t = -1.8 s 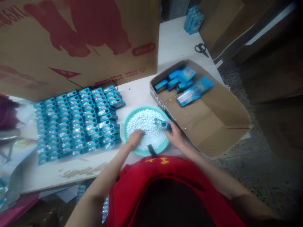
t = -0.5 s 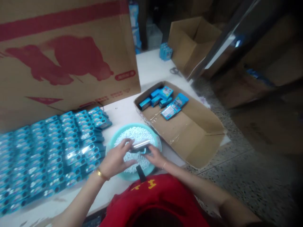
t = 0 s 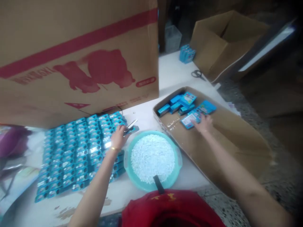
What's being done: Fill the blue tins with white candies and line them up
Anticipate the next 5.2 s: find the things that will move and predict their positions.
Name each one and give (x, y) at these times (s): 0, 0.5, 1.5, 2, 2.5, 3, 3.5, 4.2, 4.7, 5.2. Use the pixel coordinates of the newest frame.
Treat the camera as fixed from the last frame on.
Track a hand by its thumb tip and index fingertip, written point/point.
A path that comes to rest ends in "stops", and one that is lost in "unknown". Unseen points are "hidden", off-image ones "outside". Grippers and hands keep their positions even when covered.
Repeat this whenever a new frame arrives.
narrow metal scoop: (132, 125) (122, 128) (154, 160) (157, 159) (149, 161) (150, 162) (150, 162) (151, 163) (152, 156) (152, 158)
blue candy tin: (132, 131) (124, 130) (124, 134) stops
blue candy tin: (190, 120) (179, 127) (189, 201) (182, 193) (166, 156) (160, 158) (166, 157) (165, 157) (164, 157) (171, 151)
left hand: (130, 133)/(128, 129) (122, 133)/(118, 129) (155, 164)/(157, 158) (152, 163)/(151, 158) (143, 169)/(144, 162) (152, 169)/(153, 165) (149, 166)/(150, 165) (143, 170)/(145, 165) (143, 164)/(144, 161) (153, 160)/(154, 156)
right hand: (191, 120)/(198, 115) (179, 128)/(184, 117) outside/(188, 188) (197, 202)/(187, 184) (166, 163)/(168, 156) (160, 164)/(161, 158) (168, 165)/(169, 155) (169, 163)/(167, 154) (169, 163)/(165, 154) (173, 159)/(175, 149)

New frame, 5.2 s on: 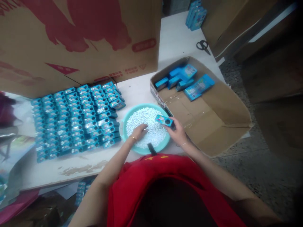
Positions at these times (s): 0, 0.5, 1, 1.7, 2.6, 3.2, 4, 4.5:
narrow metal scoop: (145, 129) (147, 127) (141, 120) (148, 131) (142, 124) (147, 127) (142, 127) (143, 124)
blue candy tin: (164, 120) (155, 125) (157, 124) (163, 120) (161, 129) (160, 133) (157, 128) (154, 127)
left hand: (147, 131)/(148, 127) (140, 132)/(142, 130) (135, 126)/(136, 125) (143, 134)/(144, 130) (137, 127)/(139, 126) (147, 129)/(147, 126) (137, 130)/(138, 127) (137, 130)/(137, 129)
right hand: (165, 126)/(168, 118) (161, 129)/(157, 121) (161, 129)/(160, 121) (164, 125)/(166, 117) (160, 127)/(163, 125) (161, 139)/(162, 131) (159, 132)/(160, 126) (157, 131)/(157, 125)

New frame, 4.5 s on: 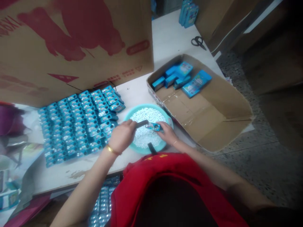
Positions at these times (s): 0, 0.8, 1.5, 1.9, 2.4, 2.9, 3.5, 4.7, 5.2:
narrow metal scoop: (142, 124) (143, 130) (124, 108) (116, 107) (137, 119) (137, 143) (149, 134) (126, 133) (128, 135)
blue candy tin: (153, 127) (153, 125) (129, 109) (117, 110) stops
blue candy tin: hidden hidden hidden (169, 72) (169, 93) (185, 109) (162, 124) (153, 119) (164, 151)
left hand: (135, 130)/(136, 130) (139, 135)/(141, 134) (125, 115)/(122, 111) (114, 110)/(112, 108) (133, 123)/(132, 120) (134, 145)/(134, 146) (150, 136)/(149, 133) (128, 139)/(124, 142) (133, 141)/(129, 143)
right hand: (157, 130)/(155, 124) (157, 129)/(155, 123) (155, 104)/(154, 97) (167, 73)/(174, 64) (169, 98)/(171, 86) (200, 112)/(181, 110) (173, 124)/(177, 128) (158, 120)/(157, 114) (162, 140)/(163, 139)

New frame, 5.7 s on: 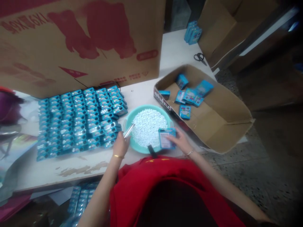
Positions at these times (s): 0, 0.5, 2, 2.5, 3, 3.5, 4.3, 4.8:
narrow metal scoop: (129, 131) (147, 132) (146, 122) (146, 127) (148, 127) (142, 123) (149, 127) (142, 121)
blue candy tin: (167, 139) (175, 136) (159, 128) (163, 130) (156, 128) (160, 127) stops
left hand: (129, 137)/(126, 136) (148, 134)/(148, 132) (138, 128)/(139, 127) (147, 129)/(148, 126) (143, 130)/(144, 128) (137, 128)/(137, 127) (143, 131)/(145, 129) (137, 126)/(139, 125)
right hand: (166, 137)/(169, 131) (174, 134)/(177, 129) (155, 134)/(160, 119) (157, 137)/(165, 121) (154, 133)/(158, 120) (155, 133)/(162, 119) (153, 134)/(159, 121) (153, 134)/(160, 120)

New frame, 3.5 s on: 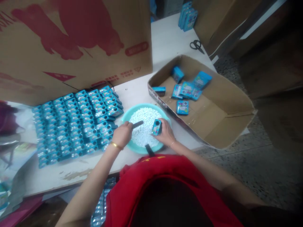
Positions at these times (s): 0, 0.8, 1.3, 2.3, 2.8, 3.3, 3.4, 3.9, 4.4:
narrow metal scoop: (137, 124) (144, 129) (137, 122) (144, 127) (135, 127) (145, 127) (143, 127) (146, 130) (151, 121)
blue candy tin: (157, 127) (153, 129) (155, 128) (151, 129) (154, 128) (155, 130) (155, 130) (150, 130) (148, 129)
left hand: (133, 130)/(133, 129) (139, 133)/(140, 131) (133, 129)/(134, 127) (138, 132)/(140, 131) (133, 131)/(135, 130) (141, 130)/(142, 126) (138, 131)/(139, 127) (138, 134)/(139, 135) (146, 131)/(144, 128)
right hand: (152, 134)/(158, 119) (150, 135)/(155, 121) (149, 135)/(156, 120) (147, 134)/(152, 120) (148, 136)/(154, 122) (149, 140)/(156, 122) (149, 138)/(156, 122) (146, 136)/(151, 121) (146, 132)/(149, 119)

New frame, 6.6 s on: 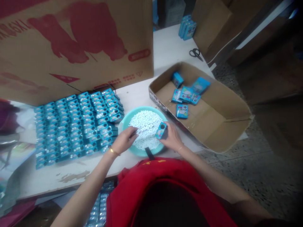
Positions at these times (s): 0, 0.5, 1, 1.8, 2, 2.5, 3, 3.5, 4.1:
narrow metal scoop: (143, 131) (147, 130) (144, 129) (146, 130) (147, 128) (146, 132) (144, 132) (142, 125) (143, 130)
blue candy tin: (161, 131) (153, 132) (165, 132) (152, 132) (154, 131) (160, 132) (154, 132) (155, 131) (159, 132)
left hand: (138, 135)/(139, 132) (139, 133)/(139, 133) (144, 132)/(145, 130) (140, 134)/(141, 134) (137, 133)/(138, 133) (147, 134)/(148, 131) (138, 136)/(140, 133) (134, 131)/(135, 131) (143, 132)/(143, 129)
right hand: (160, 138)/(163, 123) (154, 138)/(154, 124) (159, 139)/(168, 123) (154, 137)/(154, 124) (154, 136)/(155, 123) (156, 138)/(163, 124) (154, 138)/(156, 124) (154, 137)/(157, 123) (155, 138)/(160, 124)

